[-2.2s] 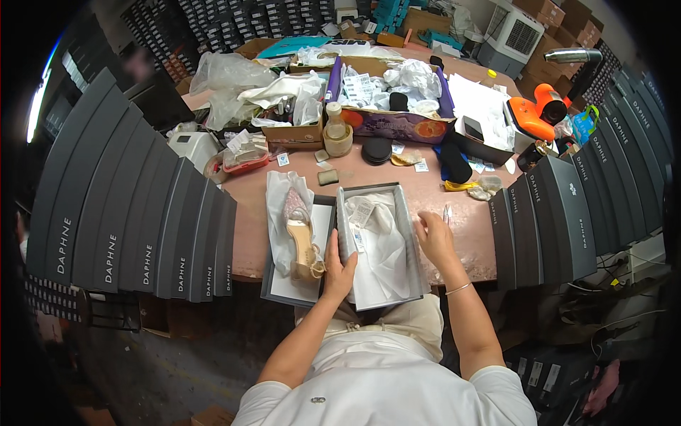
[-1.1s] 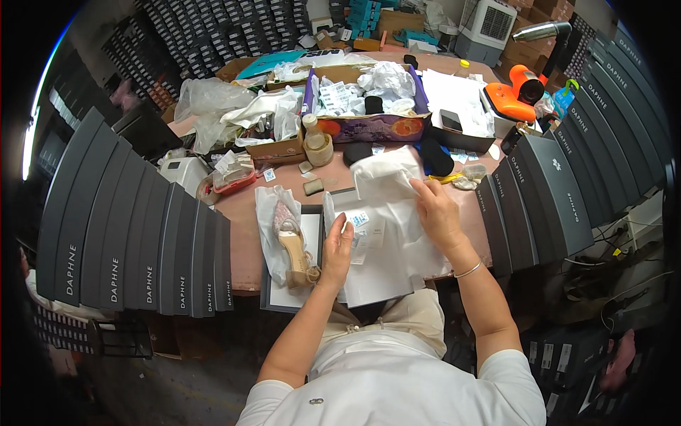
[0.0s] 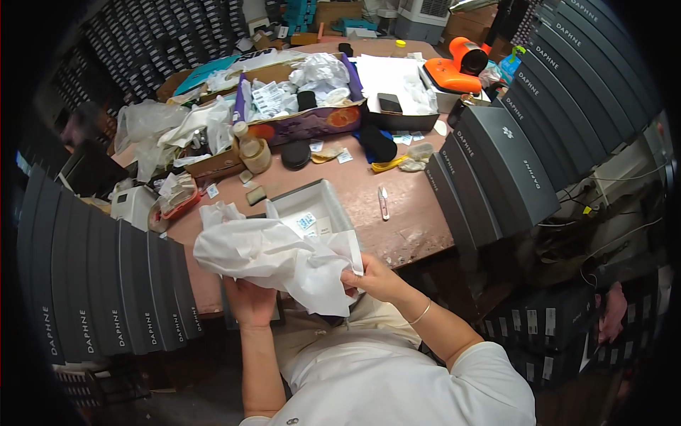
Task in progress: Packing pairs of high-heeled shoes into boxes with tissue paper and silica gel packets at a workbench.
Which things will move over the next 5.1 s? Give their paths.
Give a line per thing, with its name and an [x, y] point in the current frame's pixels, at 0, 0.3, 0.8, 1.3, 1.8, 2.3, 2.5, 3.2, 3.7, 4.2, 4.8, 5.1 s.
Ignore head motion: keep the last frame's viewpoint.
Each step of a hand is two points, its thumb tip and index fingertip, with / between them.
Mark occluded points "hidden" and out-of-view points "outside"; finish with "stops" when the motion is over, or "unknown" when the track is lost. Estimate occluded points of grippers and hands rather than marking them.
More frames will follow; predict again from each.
pink glitter high-heeled shoe: hidden hidden [376, 171] [306, 278] [291, 282] [284, 282] [300, 278] [289, 316] [268, 306] [273, 305] [290, 296] [291, 301]
white fabric shoe bag: [271, 253] [287, 233] [310, 238] [302, 232] stops
translucent white wrapping sheet: [321, 277] [346, 255] [335, 245] [339, 239] stops
crumpled white paper stuffing: hidden hidden [396, 181] [305, 263] [302, 276] [307, 249] [316, 244] [316, 244] [316, 244] [316, 244] [316, 244] [322, 247]
white cardboard toe insert: hidden hidden hidden hidden [273, 269] [308, 272] [323, 273] [323, 273] [323, 273] [323, 273] [279, 288] [278, 289]
left hand: [224, 267]/[245, 244] [210, 230]/[223, 213] [332, 279]/[333, 270] [316, 303]/[327, 290] [299, 298]/[289, 276] [299, 297]/[287, 280] [317, 302]/[301, 278] [251, 275]/[251, 261] [228, 269]/[238, 254] [241, 296]/[266, 284] [281, 295]/[275, 278] [285, 294]/[281, 282]
right hand: [341, 270]/[331, 264] [381, 254]/[368, 240] [423, 200]/[416, 190] [310, 248]/[312, 229] [301, 289]/[295, 256] [301, 266]/[301, 252] [270, 273]/[282, 260] [261, 318]/[262, 288] [242, 317]/[246, 292] [282, 317]/[273, 312] [297, 283]/[298, 285] [329, 258]/[319, 240]

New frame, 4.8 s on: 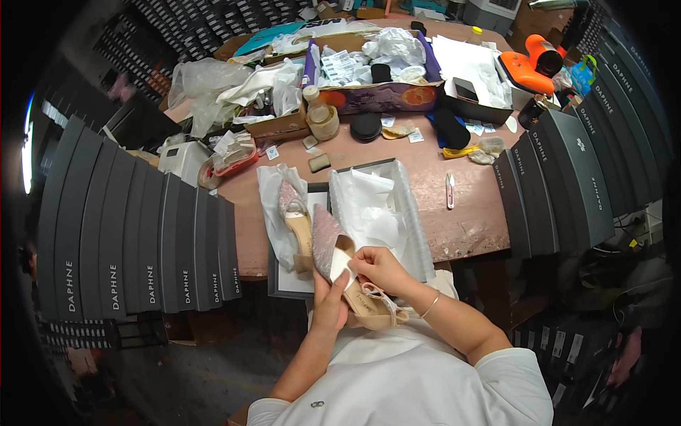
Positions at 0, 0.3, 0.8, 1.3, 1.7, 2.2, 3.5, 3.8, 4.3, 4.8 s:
pink glitter high-heeled shoe: [344, 272] [343, 277] [345, 275] [339, 283] [338, 270] [359, 281] [396, 272] [421, 309] [425, 331] [414, 333]
crumpled white paper stuffing: [379, 223] [385, 225] [345, 265] [333, 254] [346, 253] [344, 250] [389, 263] [415, 304] hidden hidden
white cardboard toe insert: [340, 264] [339, 264] [333, 256] [326, 252] [321, 249] hidden hidden hidden hidden hidden
left hand: [336, 269]/[331, 250] [339, 268]/[336, 255] [330, 265]/[338, 254] [317, 266]/[342, 263] [318, 257]/[335, 250] [334, 263]/[355, 258] [390, 284]/[396, 274] [415, 350]/[420, 333] [416, 336]/[414, 321] [418, 332]/[409, 323]
right hand: [353, 259]/[354, 261] [388, 238]/[381, 217] [362, 263]/[351, 251] [343, 252]/[323, 216] [360, 257]/[353, 241] [348, 252]/[342, 211] [403, 298]/[409, 279] [430, 328]/[434, 312] [438, 349]/[437, 332] [423, 338]/[434, 334]

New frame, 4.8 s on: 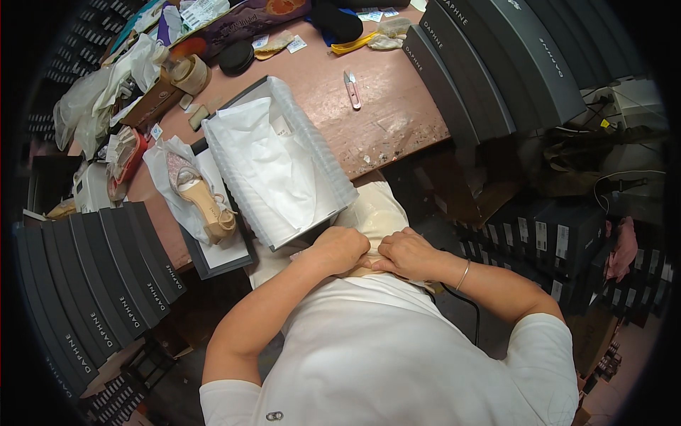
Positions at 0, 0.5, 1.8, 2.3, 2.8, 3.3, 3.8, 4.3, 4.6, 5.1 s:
pink glitter high-heeled shoe: [364, 265] [367, 260] [379, 258] [375, 261] [373, 260] [270, 210] [297, 247] [293, 237] [233, 205] [268, 148]
crumpled white paper stuffing: hidden hidden hidden hidden hidden [257, 188] [291, 226] [283, 210] [224, 183] [254, 123]
left hand: [366, 264]/[354, 256] [367, 250]/[352, 249] [374, 265]/[356, 248] [374, 258]/[354, 252] [362, 258]/[363, 239] [274, 228]/[283, 206] [303, 254]/[323, 255] [282, 251]/[318, 240] [199, 230]/[249, 196] [196, 215]/[190, 208]
right hand: [375, 269]/[389, 259] [373, 258]/[389, 254] [394, 257]/[393, 247] [383, 259]/[392, 253] [384, 263]/[387, 253] [303, 244]/[290, 235] [316, 180]/[285, 166] [319, 146]/[277, 153] [338, 184]/[300, 185] [308, 219]/[296, 185]

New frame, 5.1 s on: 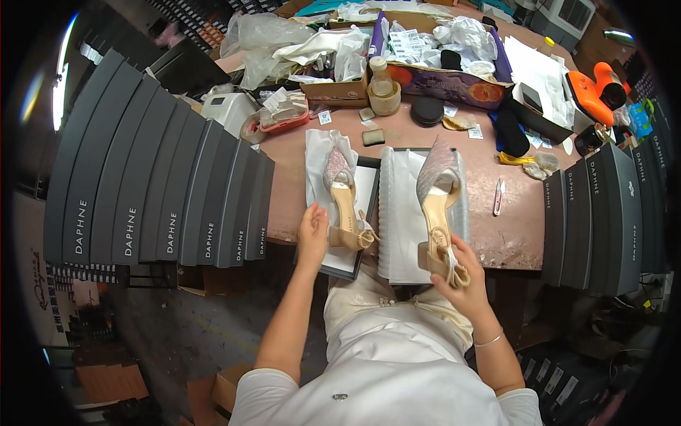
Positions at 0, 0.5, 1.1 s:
pink glitter high-heeled shoe: [438, 211] [415, 218] [413, 216]
pink glitter high-heeled shoe: [344, 198] [341, 203] [371, 229]
crumpled white paper stuffing: [439, 186] [412, 200] [410, 199]
left hand: [331, 214]/[325, 204] [340, 237]/[346, 214] [373, 267]/[373, 235]
right hand: [432, 278]/[440, 250] [420, 276]/[424, 247] [397, 267]/[402, 241]

